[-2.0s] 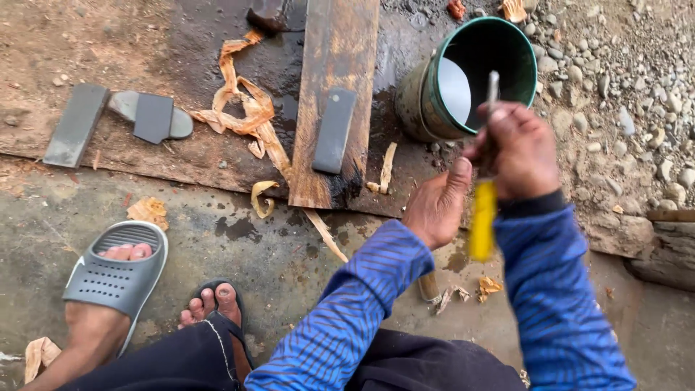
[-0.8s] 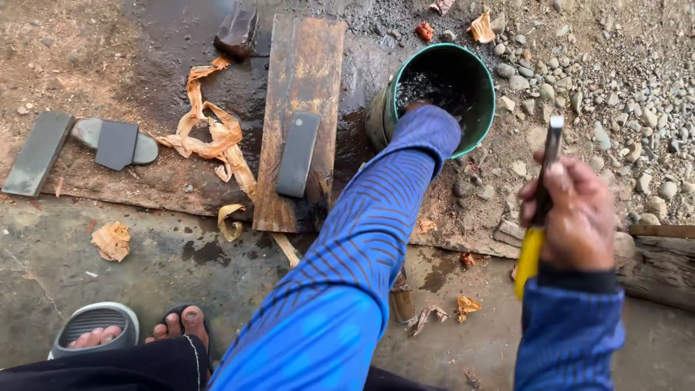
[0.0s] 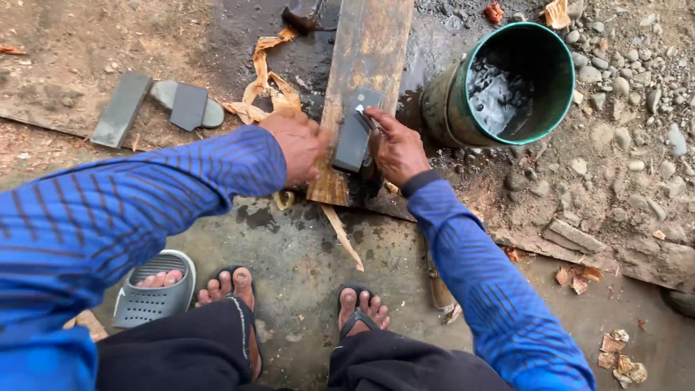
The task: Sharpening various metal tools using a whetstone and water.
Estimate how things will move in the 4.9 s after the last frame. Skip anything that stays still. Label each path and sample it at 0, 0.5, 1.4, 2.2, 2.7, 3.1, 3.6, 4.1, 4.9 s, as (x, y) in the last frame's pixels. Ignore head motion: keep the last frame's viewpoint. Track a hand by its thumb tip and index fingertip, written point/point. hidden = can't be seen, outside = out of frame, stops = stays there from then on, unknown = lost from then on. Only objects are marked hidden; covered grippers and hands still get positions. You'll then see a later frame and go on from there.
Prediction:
yellow-handled chisel: (375, 130) (358, 101) (351, 118) (372, 104) (386, 96) (371, 102) (359, 134) (383, 207) (375, 211)
dark gray rectangular whetstone: (356, 130) (353, 125) (357, 129) (354, 123) (356, 125) (354, 124) (354, 122) (350, 123) (351, 116)
left hand: (313, 176)/(312, 139) (340, 165)/(328, 155) (343, 170)/(330, 163) (341, 164)/(327, 158) (342, 164)/(328, 157) (342, 163)/(327, 156) (342, 162)/(328, 156) (344, 171)/(335, 144) (366, 135)/(370, 157)
right hand: (381, 131)/(370, 111) (367, 126)/(356, 109) (366, 140)/(347, 114) (375, 147)/(360, 114) (389, 104)/(384, 88) (384, 117)/(375, 103) (363, 157)/(360, 146) (357, 166)/(356, 142) (365, 184)/(373, 176)

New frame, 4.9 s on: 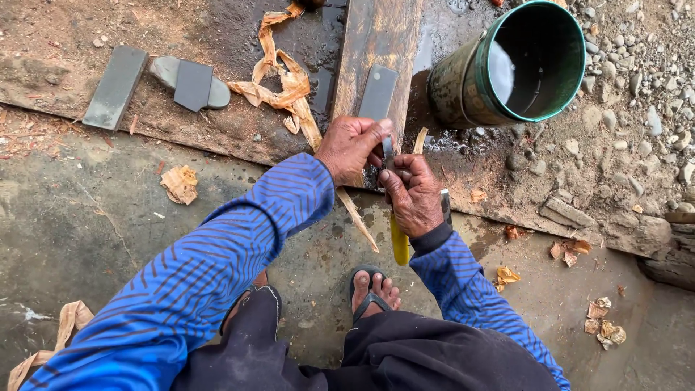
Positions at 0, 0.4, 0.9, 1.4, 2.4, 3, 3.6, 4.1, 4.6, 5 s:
yellow-handled chisel: (394, 201) (392, 214) (400, 189) (406, 158) (383, 75) (401, 100) (418, 124) (370, 131) (368, 124) (373, 103)
left hand: (388, 124)/(389, 146) (373, 107)/(386, 138) (350, 89)/(361, 109) (358, 148)/(348, 138) stops
right hand: (384, 174)/(392, 165) (381, 176)/(391, 163) (388, 148)/(395, 140) (396, 129)/(392, 127) (397, 93)/(385, 71) (395, 123)/(379, 96) (397, 73)/(394, 51) (376, 146)/(369, 133) (372, 137)/(365, 127) (379, 115)/(373, 105)

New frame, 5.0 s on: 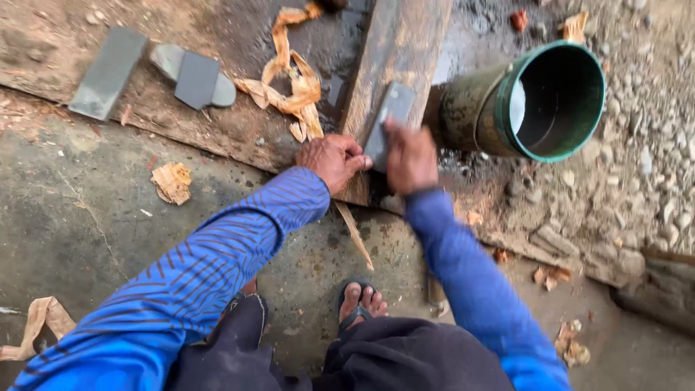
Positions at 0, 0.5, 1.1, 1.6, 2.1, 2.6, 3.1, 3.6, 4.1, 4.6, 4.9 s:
yellow-handled chisel: (388, 121) (398, 95) (433, 160) (471, 230) (403, 141) (409, 180) (395, 102) (398, 109) (405, 113) (406, 116) (417, 109)
dark gray rectangular whetstone: (389, 125) (383, 131) (386, 126) (386, 125) (386, 127) (386, 121) (384, 122) (384, 128) (391, 124) (397, 110) (400, 107)
small thin dark stone slab: (197, 80) (197, 80) (197, 80) (197, 80) (197, 80) (197, 80) (197, 80) (197, 80) (204, 72) (251, 68) (386, 32)
left hand: (369, 162)/(357, 157) (367, 167)/(355, 161) (366, 164)/(352, 158) (368, 163)/(353, 158) (367, 164)/(354, 159) (367, 159)/(352, 155) (365, 159)/(353, 154) (179, 105)/(156, 86) (228, 105)/(179, 70) (262, 95)/(232, 48) (382, 58)/(375, 14)
right hand: (392, 134)/(387, 123) (403, 110)/(399, 100) (394, 129)/(390, 118) (467, 164)/(448, 137) (404, 145)/(399, 122) (401, 129)/(402, 113) (399, 121)/(398, 104) (402, 124)/(404, 105) (369, 143)/(414, 110) (373, 136)/(413, 101) (377, 132)/(422, 101)

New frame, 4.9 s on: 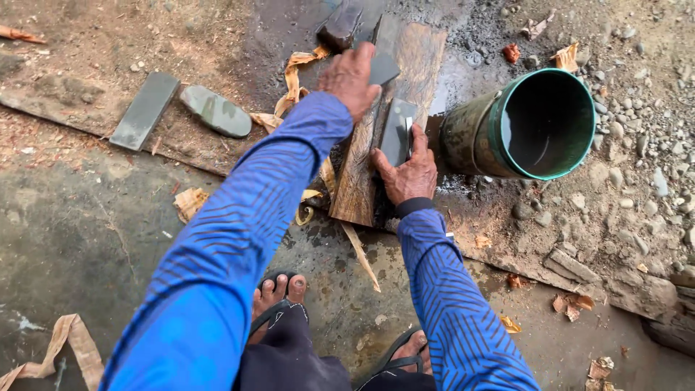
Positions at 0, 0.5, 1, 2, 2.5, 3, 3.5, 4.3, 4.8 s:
yellow-handled chisel: (410, 133) (422, 120) (596, 177) outside (660, 230) (436, 252) (425, 277) (441, 269) (434, 249)
dark gray rectangular whetstone: (396, 133) (410, 118) (426, 130) stops
small thin dark stone slab: (380, 68) (403, 87) stops
oval gray-green whetstone: (215, 111) (215, 111) (215, 118) (397, 172) (516, 206) (399, 219) (380, 211) (389, 209) (391, 211)
left hand: (377, 90)/(369, 53) (237, 100)/(250, 85) (204, 131)/(219, 110) (525, 160)/(525, 154) (462, 209)/(459, 174) (400, 248)/(376, 206) (393, 238)/(367, 207) (402, 240)/(376, 220) (399, 241)/(373, 203)
right hand: (375, 155)/(415, 126) (391, 136)/(436, 106) (522, 128)/(533, 126) outside (648, 176)/(660, 161) (416, 226)/(411, 210) (401, 218)/(394, 211) (422, 213)/(419, 197) (456, 200)/(468, 185)

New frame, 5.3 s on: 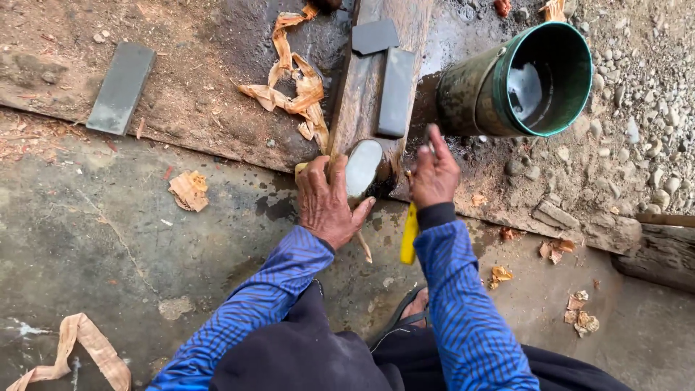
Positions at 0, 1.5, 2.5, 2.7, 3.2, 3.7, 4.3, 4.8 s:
yellow-handled chisel: (415, 201) (394, 244) (402, 200) (397, 231) (402, 221) (402, 193) (405, 219) (404, 202)
oval gray-green whetstone: (362, 169) (363, 151) stops
left hand: (368, 200)/(339, 157) (367, 181)/(337, 146) (372, 182)/(338, 151) (369, 187)/(338, 148) (370, 180)/(337, 148) stops
right hand: (421, 150)/(431, 130) (366, 187)/(360, 174) (374, 142)/(372, 142) (366, 175)/(360, 170) (370, 162)/(363, 158) (378, 133)/(376, 126) (373, 160)/(371, 152) (375, 143)/(370, 138)

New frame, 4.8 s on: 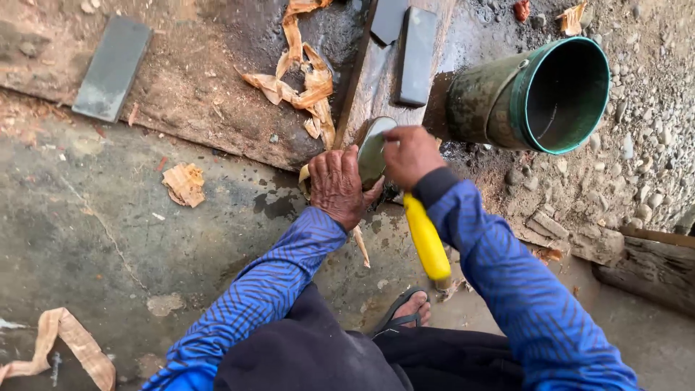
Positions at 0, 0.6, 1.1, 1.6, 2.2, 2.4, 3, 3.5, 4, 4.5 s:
yellow-handled chisel: (413, 204) (430, 207) (402, 135) (423, 204) (424, 203) (425, 202) (398, 131) (404, 134) (468, 170) (459, 177)
right hand: (389, 141)/(383, 135) (410, 155)/(407, 144) (408, 148)/(401, 129) (386, 180)/(363, 156) (405, 153)/(392, 132) (384, 174)/(365, 154) (409, 143)/(399, 127) (414, 138)/(398, 123) (406, 151)/(396, 133) (395, 166)/(387, 164)

